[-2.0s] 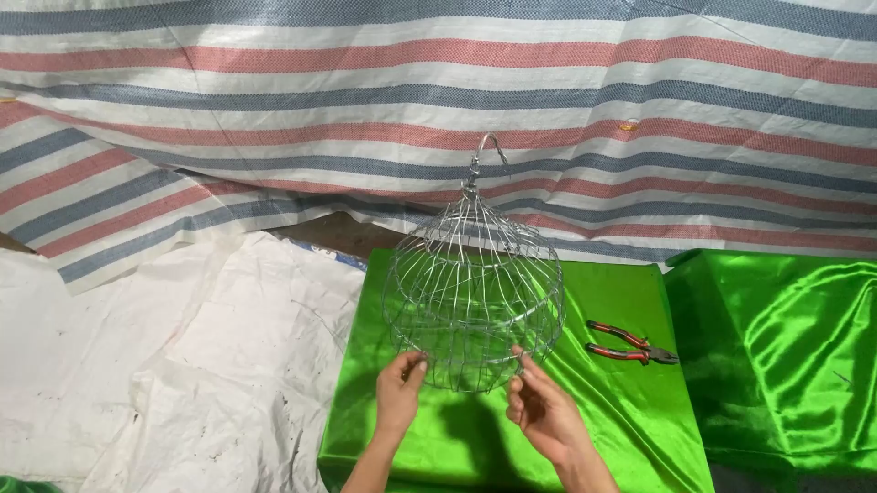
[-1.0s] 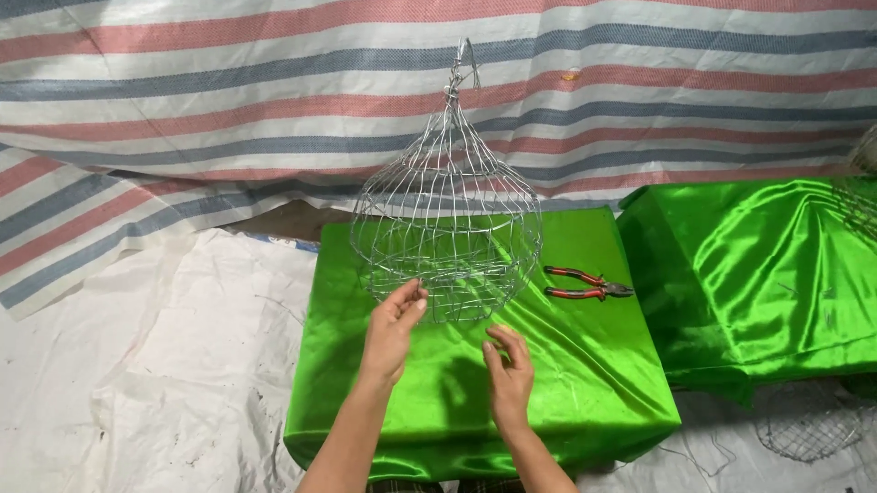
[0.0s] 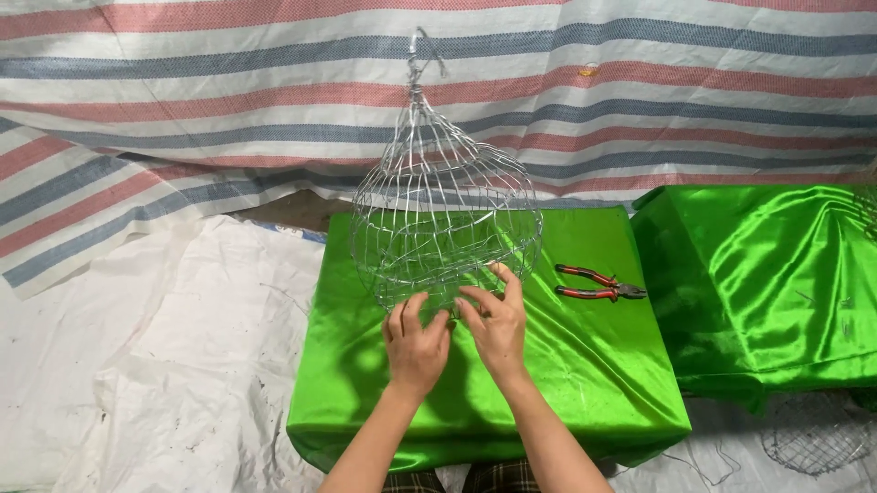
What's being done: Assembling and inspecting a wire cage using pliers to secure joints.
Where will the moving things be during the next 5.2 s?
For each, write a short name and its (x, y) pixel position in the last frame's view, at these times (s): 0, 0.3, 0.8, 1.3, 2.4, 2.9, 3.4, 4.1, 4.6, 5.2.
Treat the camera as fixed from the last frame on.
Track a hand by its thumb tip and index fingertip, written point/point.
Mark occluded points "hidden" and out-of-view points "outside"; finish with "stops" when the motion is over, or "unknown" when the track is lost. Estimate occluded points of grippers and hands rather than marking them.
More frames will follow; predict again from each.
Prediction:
silver wire cage with hook: (444, 222) (445, 211) (445, 218) (445, 221) (441, 225) (442, 227) (441, 236) (442, 239) (444, 242) (438, 250)
left hand: (443, 321)/(444, 320) (443, 310)/(438, 312) (451, 315)/(452, 318) (453, 321)/(455, 320) (450, 321)/(450, 325) (455, 326)/(445, 333) (460, 341)/(448, 342) (461, 343)/(448, 341) (462, 347)/(449, 349) (462, 352)/(450, 351)
right hand: (459, 302)/(463, 291) (460, 296)/(462, 284) (481, 303)/(479, 289) (489, 322)/(495, 317) (457, 329)/(478, 306) (459, 329)/(473, 315) (478, 346)/(457, 344) (478, 342)/(455, 336) (485, 341)/(460, 341) (483, 341)/(461, 342)

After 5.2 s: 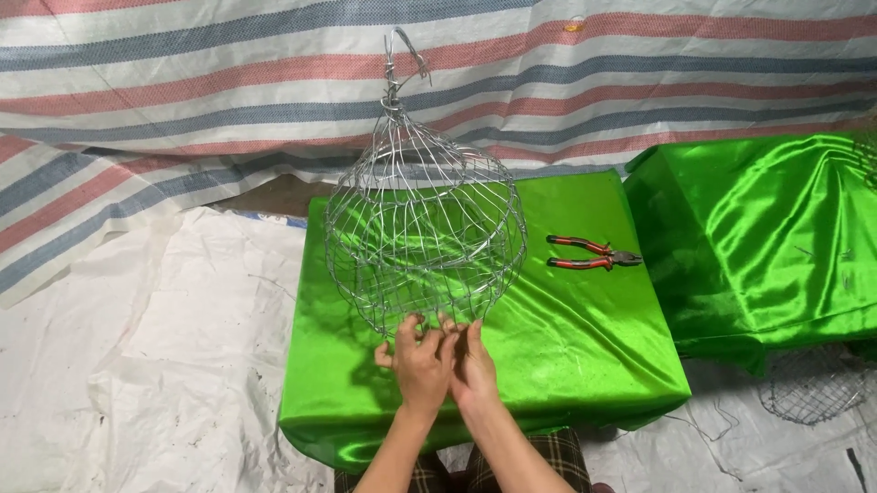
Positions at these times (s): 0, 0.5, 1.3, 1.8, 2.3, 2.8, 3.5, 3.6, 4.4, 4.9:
silver wire cage with hook: (423, 230) (452, 229) (457, 234) stops
left hand: (455, 334)/(443, 333) (376, 333)/(366, 317) (413, 337)/(402, 321) (442, 371)/(424, 349) (442, 370)/(425, 345) (450, 375)/(434, 347) (437, 366)/(422, 350) (439, 357)/(423, 344) (453, 349)/(438, 328) (453, 349)/(445, 333)
right hand: (476, 322)/(454, 324) (524, 308)/(497, 314) (494, 331)/(484, 331) (484, 337)/(474, 335) (480, 340)/(468, 339) (476, 341)/(464, 339) (483, 341)/(477, 342) (483, 341)/(476, 343) (488, 340)/(476, 341) (491, 339)/(480, 339)

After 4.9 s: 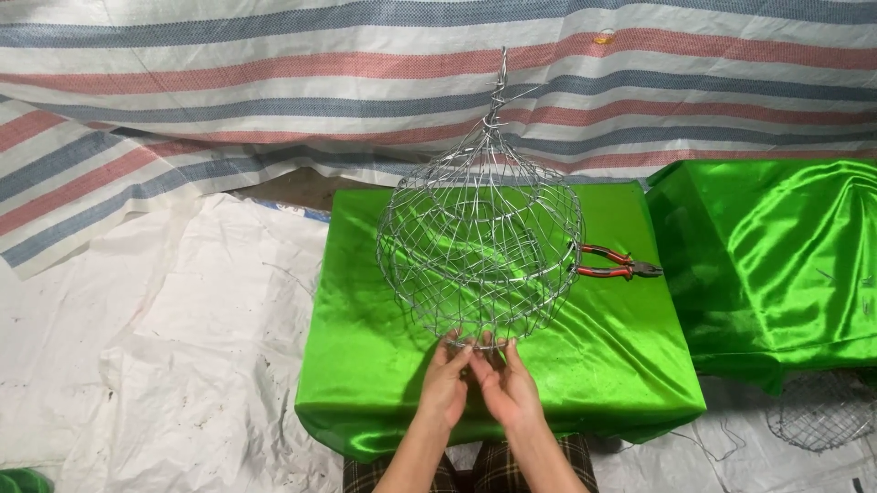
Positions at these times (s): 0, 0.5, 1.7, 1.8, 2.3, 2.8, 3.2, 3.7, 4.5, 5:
silver wire cage with hook: (481, 240) (486, 242) (498, 249) (498, 248) (496, 250) (496, 255) (502, 258) (504, 262) (475, 255) (473, 254)
left hand: (471, 346)/(463, 330) (431, 334)/(419, 316) (433, 323)/(438, 309) (435, 323)/(438, 308) (440, 331)/(436, 313) (434, 342)/(432, 322) (427, 322)/(414, 300) (555, 214)/(533, 192) (474, 222)/(447, 183) (456, 375)/(459, 360)
right hand: (509, 340)/(498, 339) (528, 337)/(520, 343) (542, 339)/(531, 344) (542, 338)/(534, 344) (550, 335)/(539, 338) (552, 342)/(537, 338) (553, 363)/(568, 344) (546, 353)/(554, 330) (517, 363)/(514, 350) (498, 376)/(494, 359)

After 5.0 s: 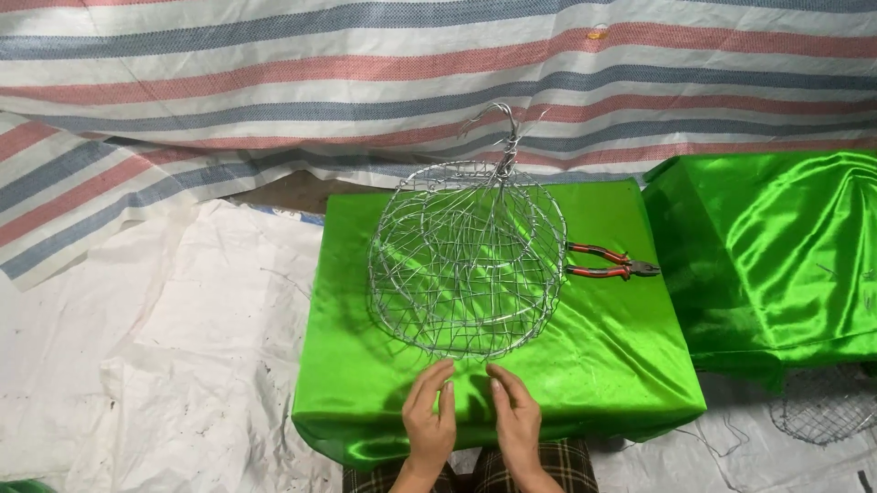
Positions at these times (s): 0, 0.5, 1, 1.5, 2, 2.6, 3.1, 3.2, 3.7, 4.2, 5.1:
left hand: (451, 384)/(454, 368) (469, 386)/(464, 360) (456, 390)/(451, 366) (461, 391)/(448, 360) (468, 384)/(451, 356) (442, 364)/(432, 344) (444, 369)/(423, 338) (442, 369)/(428, 338) (442, 369)/(444, 346) (449, 372)/(446, 347) (430, 364)/(402, 338)
right hand: (494, 384)/(490, 365) (504, 375)/(502, 363) (491, 382)/(492, 369) (516, 368)/(511, 359) (509, 352)/(508, 340) (486, 378)/(489, 364) (491, 351)/(487, 348) (492, 350)/(489, 352) (484, 354)/(486, 357) stops

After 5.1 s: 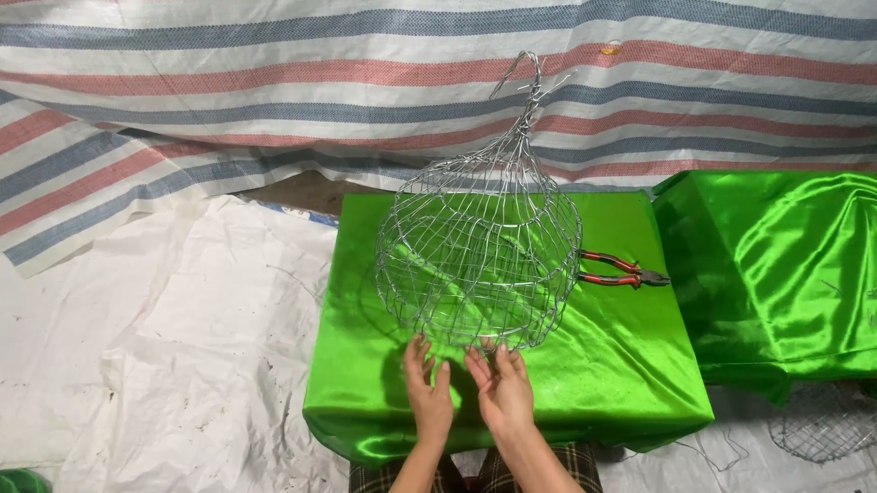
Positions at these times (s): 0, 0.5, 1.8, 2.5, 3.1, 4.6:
silver wire cage with hook: (480, 248) (478, 249) (482, 269) stops
left hand: (444, 362)/(417, 335) (444, 365)/(429, 335) (426, 351)/(422, 342) (467, 391)/(452, 356) (485, 401)/(464, 350) (490, 406)/(482, 353)
right hand: (499, 351)/(501, 355) (495, 353)/(498, 358) (506, 393)/(502, 374) (483, 382)/(486, 363) (492, 374)/(482, 362) (494, 345)/(497, 337)

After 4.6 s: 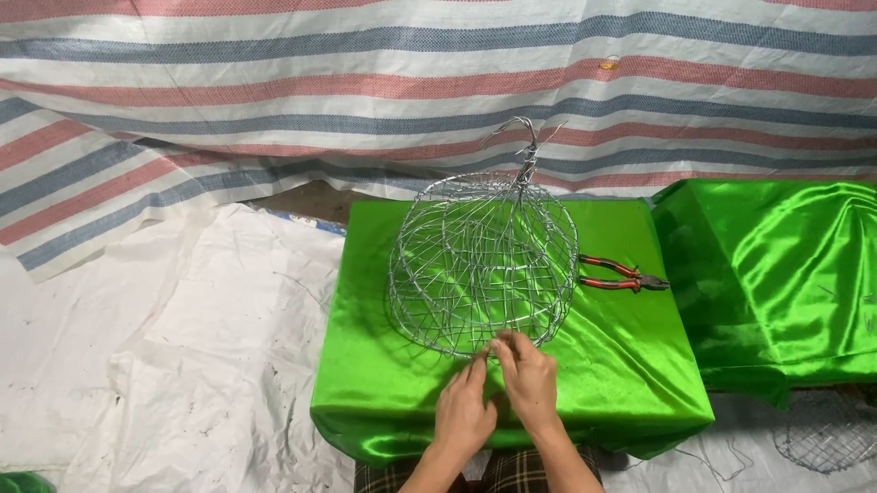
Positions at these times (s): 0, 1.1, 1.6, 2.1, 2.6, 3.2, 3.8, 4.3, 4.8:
silver wire cage with hook: (484, 266) (484, 266) (484, 266) (483, 263) (483, 261) (484, 253) (491, 251) (492, 243) (491, 239)
left hand: (491, 404)/(484, 352) (479, 362)/(463, 352) (465, 362)/(461, 348) (472, 359)/(461, 352) (464, 364)/(461, 344) (487, 264)/(464, 218) (514, 281)/(484, 188) (516, 287)/(493, 190) (515, 281)/(491, 193)
right hand: (495, 343)/(498, 336) (494, 376)/(495, 355) (481, 348)/(463, 344) (485, 343)/(473, 375) (491, 351)/(480, 344) (526, 313)/(523, 297) (510, 324)/(481, 314) (506, 311)/(479, 317) (496, 322)/(479, 315)

